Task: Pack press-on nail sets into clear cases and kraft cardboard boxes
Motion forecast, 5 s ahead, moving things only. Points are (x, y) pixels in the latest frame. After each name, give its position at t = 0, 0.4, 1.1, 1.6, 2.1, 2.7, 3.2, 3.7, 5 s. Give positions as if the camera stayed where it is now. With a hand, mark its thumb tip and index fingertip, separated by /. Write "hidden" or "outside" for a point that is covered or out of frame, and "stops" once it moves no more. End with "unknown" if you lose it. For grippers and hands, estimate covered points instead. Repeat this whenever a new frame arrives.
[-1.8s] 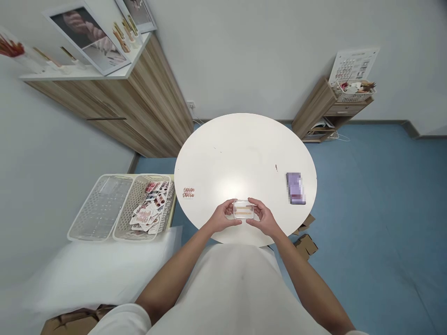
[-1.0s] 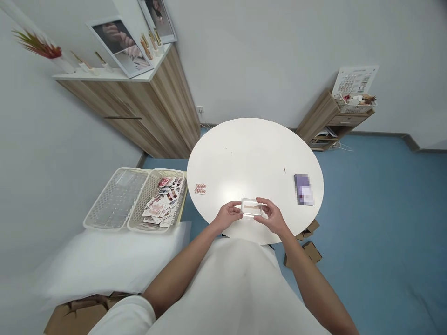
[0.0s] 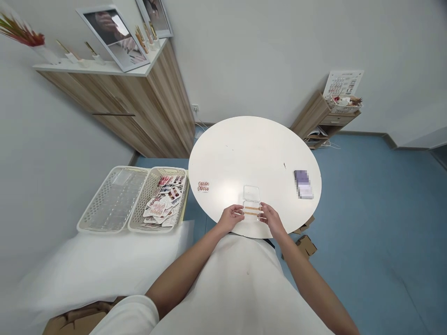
clear hinged plastic case: (251, 207) (252, 208) (255, 197) (255, 196) (256, 192) (256, 192) (256, 192) (256, 192) (255, 198)
card of pink press-on nails: (203, 186) (203, 186) (203, 186) (203, 186) (203, 186) (204, 188) (206, 189) (248, 201) (255, 204)
left hand: (246, 217)/(243, 209) (247, 215)/(245, 207) (251, 207)/(248, 198) (252, 205)/(247, 196) (246, 206)/(243, 197) (202, 195)/(199, 180) (202, 196)/(202, 183) (243, 209)/(243, 193) (252, 202)/(246, 201)
right hand: (265, 206)/(259, 203) (258, 216)/(260, 207) (260, 205)/(260, 197) (260, 206)/(261, 194) (264, 201)/(267, 193) (208, 194)/(209, 182) (210, 195)/(209, 183) (251, 208)/(251, 192) (261, 208)/(259, 197)

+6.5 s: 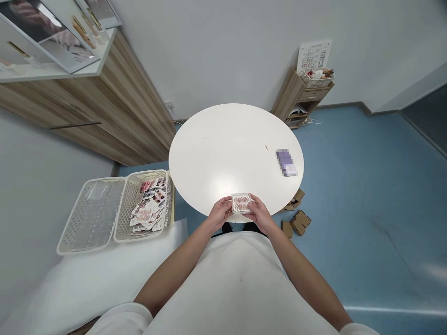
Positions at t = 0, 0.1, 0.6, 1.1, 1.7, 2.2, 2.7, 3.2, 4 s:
clear hinged plastic case: (242, 203) (243, 201) (255, 193) (264, 187) (250, 192) (217, 192) (196, 189) (192, 186) (187, 183)
card of pink press-on nails: (242, 203) (243, 201) (255, 193) (263, 188) (250, 192) (217, 193) (197, 190) (192, 186) (187, 183)
left hand: (233, 202)/(233, 199) (233, 200)/(235, 198) (253, 200)/(251, 198) (259, 195)/(251, 188) (248, 202)/(240, 192) (215, 202)/(210, 192) (197, 198)/(191, 188) (191, 194)/(186, 186) (186, 191)/(180, 184)
right hand: (250, 203)/(248, 194) (250, 203)/(249, 194) (261, 198)/(260, 185) (269, 191)/(267, 180) (257, 200)/(254, 182) (224, 199)/(223, 184) (201, 198)/(205, 182) (196, 195)/(201, 179) (192, 193)/(194, 179)

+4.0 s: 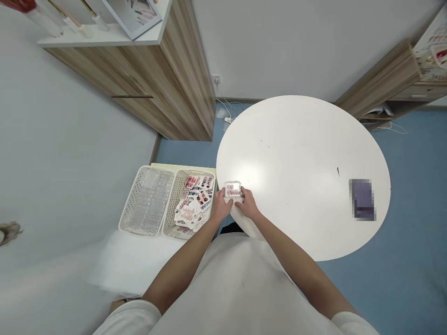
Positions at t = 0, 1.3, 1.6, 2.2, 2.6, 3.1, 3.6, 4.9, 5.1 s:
white foam wrapping sheet: (140, 261) (140, 261) (140, 261) (140, 261) (140, 261) (140, 261) (140, 261) (140, 261) (153, 263)
left hand: (231, 199)/(225, 188) (231, 202)/(225, 190) (233, 212)/(224, 198) (260, 244)/(255, 233) (252, 272)/(245, 262) (213, 325)/(206, 310) outside/(188, 330) (161, 287)/(158, 283) (158, 294)/(150, 289)
right hand: (237, 203)/(240, 186) (235, 207)/(242, 188) (241, 216)/(249, 196) (269, 240)/(264, 223) (258, 270)/(249, 260) (221, 322)/(215, 309) outside/(179, 331) (174, 255)/(173, 256) (164, 261)/(166, 258)

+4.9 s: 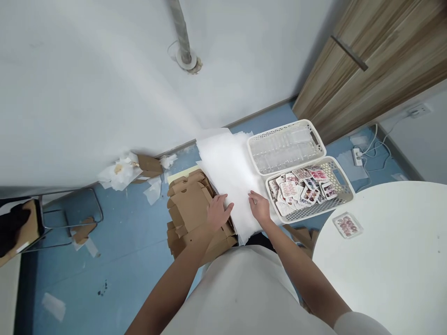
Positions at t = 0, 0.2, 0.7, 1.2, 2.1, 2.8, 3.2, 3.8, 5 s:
clear hinged plastic case: (347, 225) (347, 225) (347, 225) (347, 225) (347, 225) (347, 225) (347, 225) (347, 225) (372, 301)
card of pink press-on nails: (347, 225) (347, 225) (347, 225) (347, 225) (347, 225) (347, 225) (347, 225) (347, 225) (371, 301)
white foam wrapping sheet: (234, 181) (236, 184) (258, 230) (285, 283) (325, 259) (360, 289) (355, 283) stops
left hand: (232, 204)/(228, 196) (230, 206)/(225, 195) (242, 225)/(240, 207) (294, 306)/(295, 277) (240, 190)/(224, 171) (339, 306)/(358, 297) (342, 299)/(360, 290) (349, 256)/(350, 234) (347, 290)/(362, 284)
right hand: (251, 198)/(247, 195) (252, 196)/(250, 193) (275, 271)/(274, 257) unknown

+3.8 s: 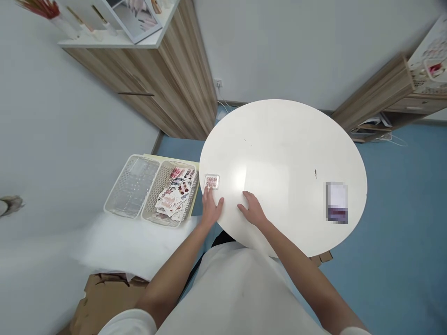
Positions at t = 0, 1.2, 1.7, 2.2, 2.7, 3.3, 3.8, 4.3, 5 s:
clear hinged plastic case: (212, 181) (253, 205) (267, 221) (264, 222) (262, 221) hidden hidden (268, 207) (270, 209)
card of pink press-on nails: (212, 181) (252, 206) (267, 221) hidden hidden hidden hidden hidden hidden
left hand: (223, 199)/(214, 187) (242, 216)/(245, 203) (256, 233)/(258, 219) (260, 239)/(265, 221) (259, 237)/(265, 224) (258, 228)/(266, 223) (264, 213)/(264, 209) (259, 200)/(257, 193) (266, 219)/(269, 203)
right hand: (241, 205)/(243, 192) (260, 221)/(259, 210) (277, 236)/(269, 227) (268, 239)/(265, 223) (268, 231)/(263, 223) (267, 233)/(265, 220) (278, 214)/(270, 210) (276, 203)/(272, 201) (285, 211)/(282, 201)

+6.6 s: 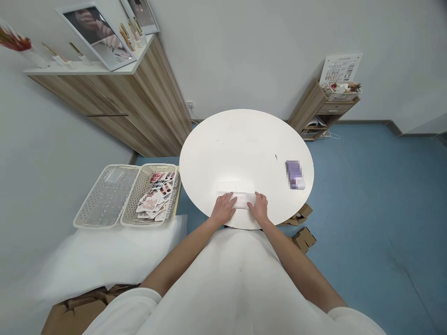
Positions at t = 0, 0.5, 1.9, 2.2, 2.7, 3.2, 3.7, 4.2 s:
white foam wrapping sheet: (237, 197) (235, 198) (228, 198) (233, 198) (236, 198) (236, 197) (236, 198) (237, 206)
right hand: (249, 203)/(254, 194) (249, 205)/(254, 199) (236, 212)/(234, 203) (236, 213)/(234, 203) (236, 209)/(238, 201) (240, 211)/(239, 200) (241, 217)/(235, 200) (243, 214)/(242, 209)

